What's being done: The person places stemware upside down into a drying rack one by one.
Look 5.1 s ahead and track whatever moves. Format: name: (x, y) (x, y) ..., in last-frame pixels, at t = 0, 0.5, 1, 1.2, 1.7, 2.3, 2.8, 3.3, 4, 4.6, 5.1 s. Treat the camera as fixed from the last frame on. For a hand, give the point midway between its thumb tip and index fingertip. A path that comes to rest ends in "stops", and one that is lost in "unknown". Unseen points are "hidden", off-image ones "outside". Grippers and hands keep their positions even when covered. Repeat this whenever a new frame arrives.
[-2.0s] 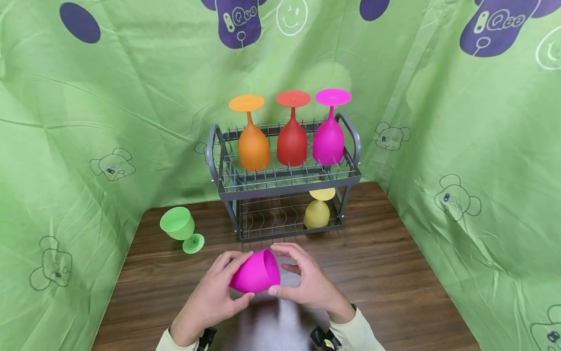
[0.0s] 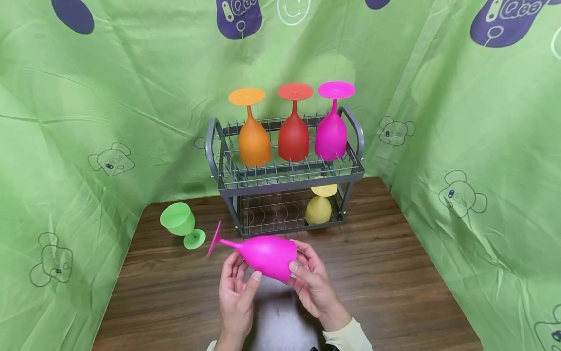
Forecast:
magenta plastic wine glass: (259, 253) (255, 258) (256, 252) (259, 249) (263, 236) (274, 222) (279, 206) (283, 203) (287, 206) stops
left hand: (248, 263) (250, 260) (253, 255) (257, 252) (266, 238) (276, 226) (279, 206) (284, 204) (287, 207) (286, 210) (263, 217)
right hand: (288, 256) (284, 258) (289, 253) (296, 248) (330, 212) (354, 164) stops

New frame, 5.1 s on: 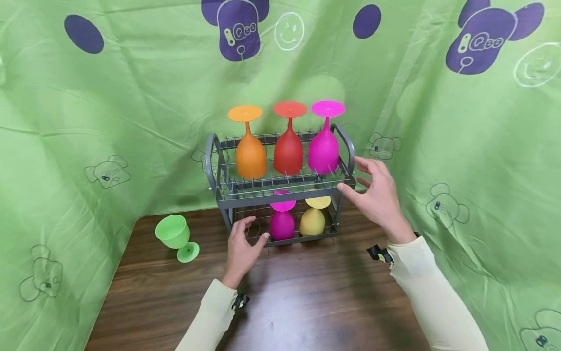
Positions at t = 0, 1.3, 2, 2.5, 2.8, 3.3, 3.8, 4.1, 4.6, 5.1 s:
green plastic wine glass: (177, 237) (177, 237) (176, 235) (176, 236) (173, 239) (178, 242) (192, 246) (205, 249) (235, 254) (258, 268)
left hand: (259, 226) (163, 247) (171, 238) (170, 239) (167, 241) (172, 245) (185, 248) (198, 253) (231, 257) (258, 273)
right hand: (347, 172) (314, 228) (299, 250) (290, 261) (289, 261) (291, 259) (290, 257) (286, 257) (277, 263) (273, 264)

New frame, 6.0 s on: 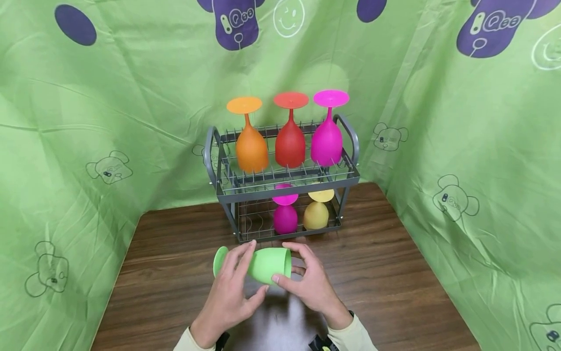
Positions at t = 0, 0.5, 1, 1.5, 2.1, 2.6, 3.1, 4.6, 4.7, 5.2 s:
green plastic wine glass: (260, 265) (258, 260) (258, 260) (252, 266) (254, 260) (247, 247) (245, 236) (255, 216) stops
left hand: (259, 268) (249, 269) (247, 275) (245, 269) (249, 262) (244, 252) (245, 241) (254, 218) stops
right hand: (276, 262) (280, 257) (283, 258) (276, 263) (280, 258) (295, 239) (321, 209) (348, 160) stops

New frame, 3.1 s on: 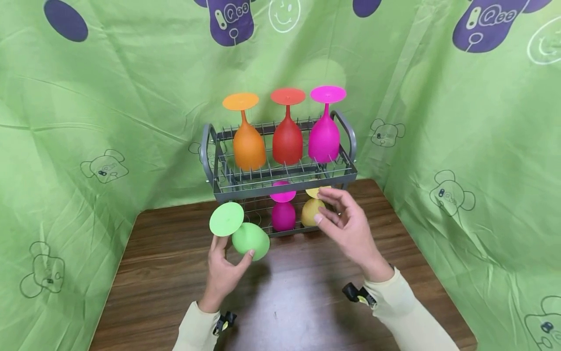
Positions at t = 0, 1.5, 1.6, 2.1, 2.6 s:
green plastic wine glass: (243, 234) (253, 213) stops
left hand: (243, 239) (252, 216) stops
right hand: (319, 205) (345, 157) stops

